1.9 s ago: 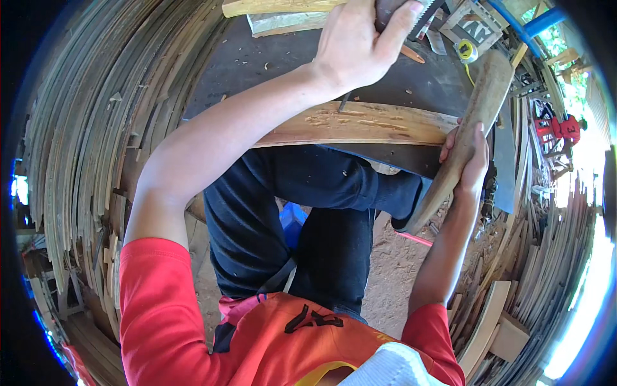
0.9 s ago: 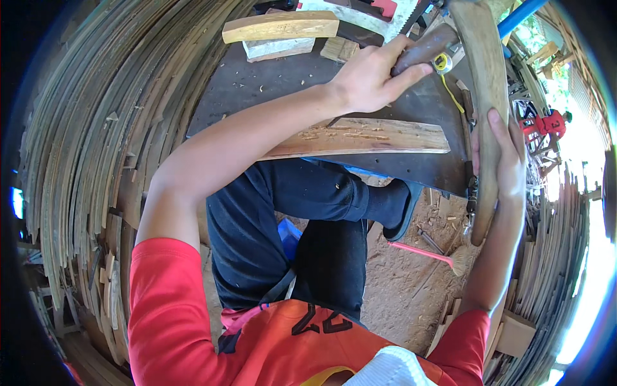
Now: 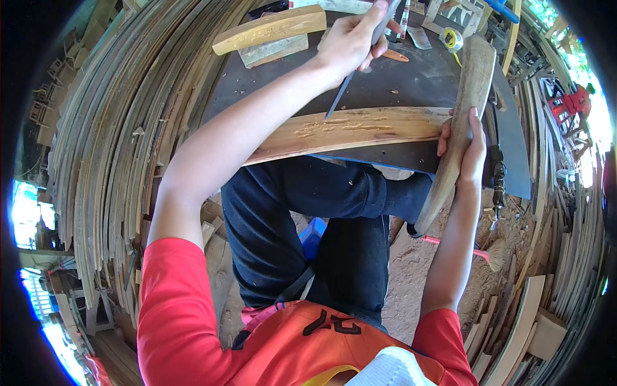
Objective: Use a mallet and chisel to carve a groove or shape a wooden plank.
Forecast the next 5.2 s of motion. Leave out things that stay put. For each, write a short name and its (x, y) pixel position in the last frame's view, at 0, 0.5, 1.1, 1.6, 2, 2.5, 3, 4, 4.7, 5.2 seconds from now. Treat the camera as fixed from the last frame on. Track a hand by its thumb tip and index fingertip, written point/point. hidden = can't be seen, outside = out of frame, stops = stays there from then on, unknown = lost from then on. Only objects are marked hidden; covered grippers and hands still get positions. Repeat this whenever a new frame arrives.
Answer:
chisel with dark wooden handle: (363, 50) (382, 57) (407, 79) (411, 99) (410, 108) (398, 106) (387, 54) (382, 59) (390, 63) (396, 64)
wooden club mallet: (463, 133) (468, 134) (472, 136) (523, 182) (499, 176) (494, 175) (501, 177) (460, 125) (513, 128) (503, 125)
left hand: (382, 1)/(393, 32) (411, 25)/(412, 58) (444, 64)/(436, 86) (458, 92)/(438, 104) (454, 110)/(434, 117) (446, 99)/(424, 113) (413, 20)/(414, 59) (414, 49)/(403, 64) (419, 54)/(398, 70) (425, 61)/(405, 70)
right hand: (474, 108)/(450, 114) (479, 114)/(452, 117) (481, 112)/(456, 117) (541, 157)/(513, 152) (521, 159)/(495, 164) (511, 163)/(489, 172) (517, 159)/(488, 159) (445, 135)/(442, 127) (409, 365)/(394, 229) (493, 225)/(437, 117)

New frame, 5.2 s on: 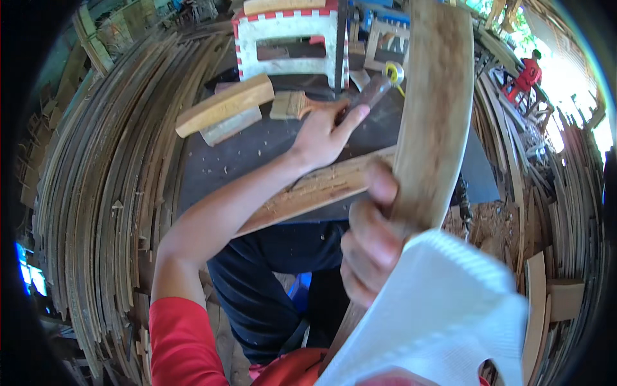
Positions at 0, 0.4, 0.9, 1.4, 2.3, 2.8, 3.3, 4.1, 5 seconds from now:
chisel with dark wooden handle: (339, 124) (342, 140) (340, 141) (357, 151) (352, 154) (351, 153) (349, 152) (327, 135) (239, 197)
wooden club mallet: (419, 188) (456, 201) (463, 207) (462, 201) (445, 219) (440, 181) (427, 161) (480, 216) (400, 157)
left hand: (363, 115)/(349, 125) (373, 113)/(366, 137) (366, 111)/(362, 142) (386, 130)/(372, 156) (386, 137)/(368, 158) (387, 142)/(368, 149) (398, 143)/(380, 130) (358, 101)/(339, 108) (277, 198)/(285, 177)
right hand: (416, 274)/(365, 195) (499, 175)/(445, 170) (489, 189)/(454, 188) (479, 183)/(451, 191) (464, 198)/(439, 210) (454, 158)/(423, 168) (440, 129)/(417, 144) (494, 201)/(469, 200) (408, 126)/(383, 136)

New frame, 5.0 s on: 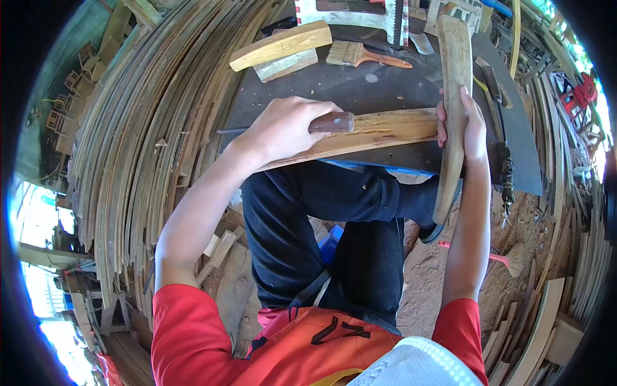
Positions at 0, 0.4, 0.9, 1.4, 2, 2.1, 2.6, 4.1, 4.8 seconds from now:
chisel with dark wooden handle: (287, 125) (290, 123) (263, 122) (275, 117) (252, 82) (276, 102) (377, 53) (360, 61) (383, 73)
wooden club mallet: (455, 116) (445, 118) (446, 118) (446, 118) (443, 119) (445, 120) (444, 120) (447, 119) (447, 136)
left hand: (326, 132)/(337, 113) (310, 129)/(328, 115) (288, 129)/(303, 118) (305, 132)/(311, 121) (283, 89)/(291, 79) (319, 108)/(319, 95) (423, 27)/(410, 32) (398, 38)/(379, 10) (423, 69)/(414, 47)
right hand: (466, 85)/(441, 92) (445, 82)/(432, 96) (442, 81)/(432, 98) (441, 80)/(433, 99) (439, 78)/(430, 97) (439, 79)/(431, 98) (440, 79)/(433, 98) (442, 79)/(433, 98) (437, 80)/(430, 100)

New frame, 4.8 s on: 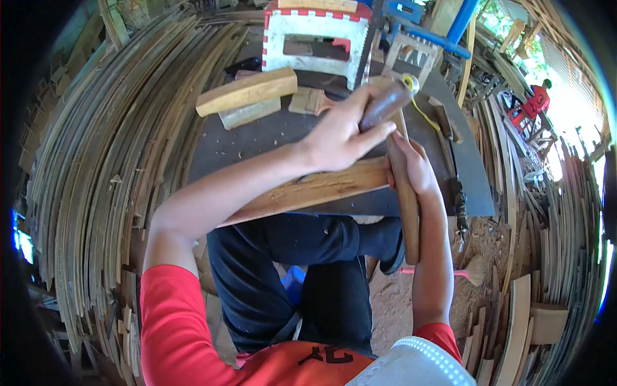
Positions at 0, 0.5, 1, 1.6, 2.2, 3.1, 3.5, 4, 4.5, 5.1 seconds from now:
chisel with dark wooden handle: (352, 130) (360, 149) (367, 149) (368, 154) (365, 155) (367, 165) (371, 167) (369, 168) (367, 168) (362, 168)
wooden club mallet: (405, 181) (406, 167) (477, 180) (480, 206) (466, 209) (447, 200) (457, 237) (474, 242) (470, 241) (448, 251)
left hand: (390, 128)/(382, 105) (405, 151)/(406, 127) (408, 155)/(405, 130) (407, 157)/(404, 132) (404, 159)/(404, 133) (407, 179)/(404, 155) (407, 169)/(399, 156) (408, 168)/(396, 158) (408, 169)/(396, 161) (403, 172)/(390, 161)
right hand: (398, 130)/(390, 148) (407, 137)/(392, 147) (489, 164)/(462, 167) (487, 191)/(467, 210) (474, 193)/(457, 209) (458, 176)/(438, 187) (465, 219)/(451, 223) (487, 231)/(465, 229) (485, 227)/(462, 229) (456, 239)/(443, 233)

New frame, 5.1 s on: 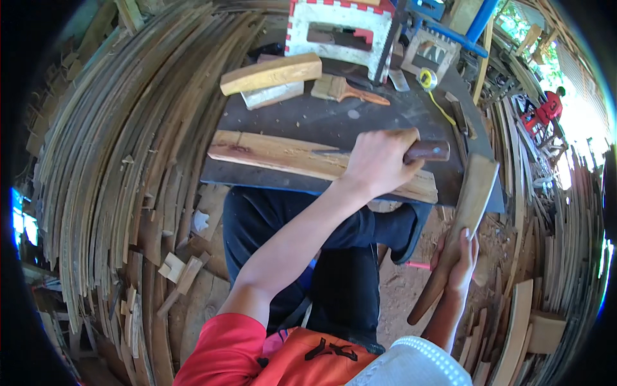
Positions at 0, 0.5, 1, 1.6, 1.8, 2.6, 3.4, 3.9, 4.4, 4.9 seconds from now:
wooden club mallet: (459, 241) (471, 234) (455, 226) (463, 232) (476, 241) (446, 229) (478, 235) (499, 224) (505, 228) (502, 236)
long gouged wooden plank: (323, 161) (323, 161) (323, 161) (323, 161) (323, 161) (332, 164) (326, 161) (334, 159) (323, 156) (336, 160)
left hand: (422, 159)/(409, 148) (408, 159)/(393, 151) (410, 161)/(393, 149) (382, 165)/(371, 114) (227, 119)/(217, 108) (227, 134)/(218, 120) (257, 152)/(251, 127) (265, 167)/(256, 134) (268, 167)/(250, 135) (279, 169)/(262, 136)
right hand: (468, 229)/(455, 223) (484, 222)/(469, 218) (480, 214)/(456, 212) (478, 222)/(461, 218) (494, 224)/(473, 219) (468, 221)/(452, 223) (501, 218)/(478, 212) (514, 201)/(490, 193) (528, 212)/(505, 198) (523, 207)/(500, 200)

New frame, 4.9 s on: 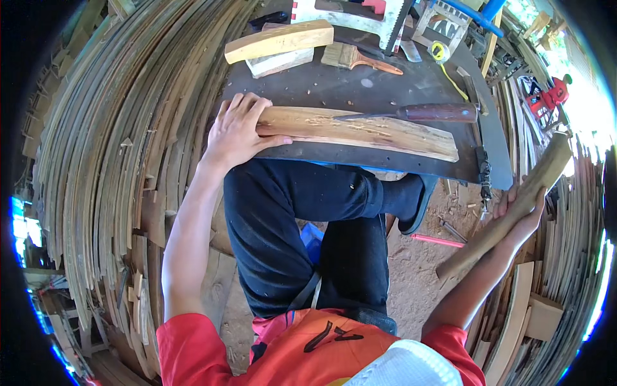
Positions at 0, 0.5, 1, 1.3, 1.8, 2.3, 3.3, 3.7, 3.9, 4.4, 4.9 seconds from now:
chisel with dark wooden handle: (407, 113) (407, 113) (407, 113) (407, 113) (405, 109) (401, 108) (409, 103) (400, 106) (398, 107) (389, 105) (377, 104)
wooden club mallet: (513, 210) (516, 222) (520, 220) (510, 213) (506, 219) (492, 208) (483, 210) (473, 186) (485, 196) (485, 192) (454, 191)
long gouged wooden plank: (345, 128) (346, 125) (344, 124) (346, 124) (330, 122) stops
left hand: (285, 140)/(266, 106) (288, 136)/(268, 104) (287, 135)/(267, 104) (289, 135)/(268, 101) (458, 119)/(446, 96) (450, 115)/(440, 106) (423, 106)/(407, 100) (424, 109)/(415, 103) (425, 109)/(415, 105) (416, 104)/(407, 103) (407, 109)/(401, 104)
right hand: (534, 183)/(511, 174) (542, 202)/(523, 186) (546, 199)/(528, 181) (533, 196)/(514, 181) (519, 202)/(508, 196) (506, 195)/(488, 187) (480, 196)/(469, 191) (492, 169)/(471, 164) (505, 170)/(481, 165) (502, 167)/(477, 163) (473, 166)/(451, 172)

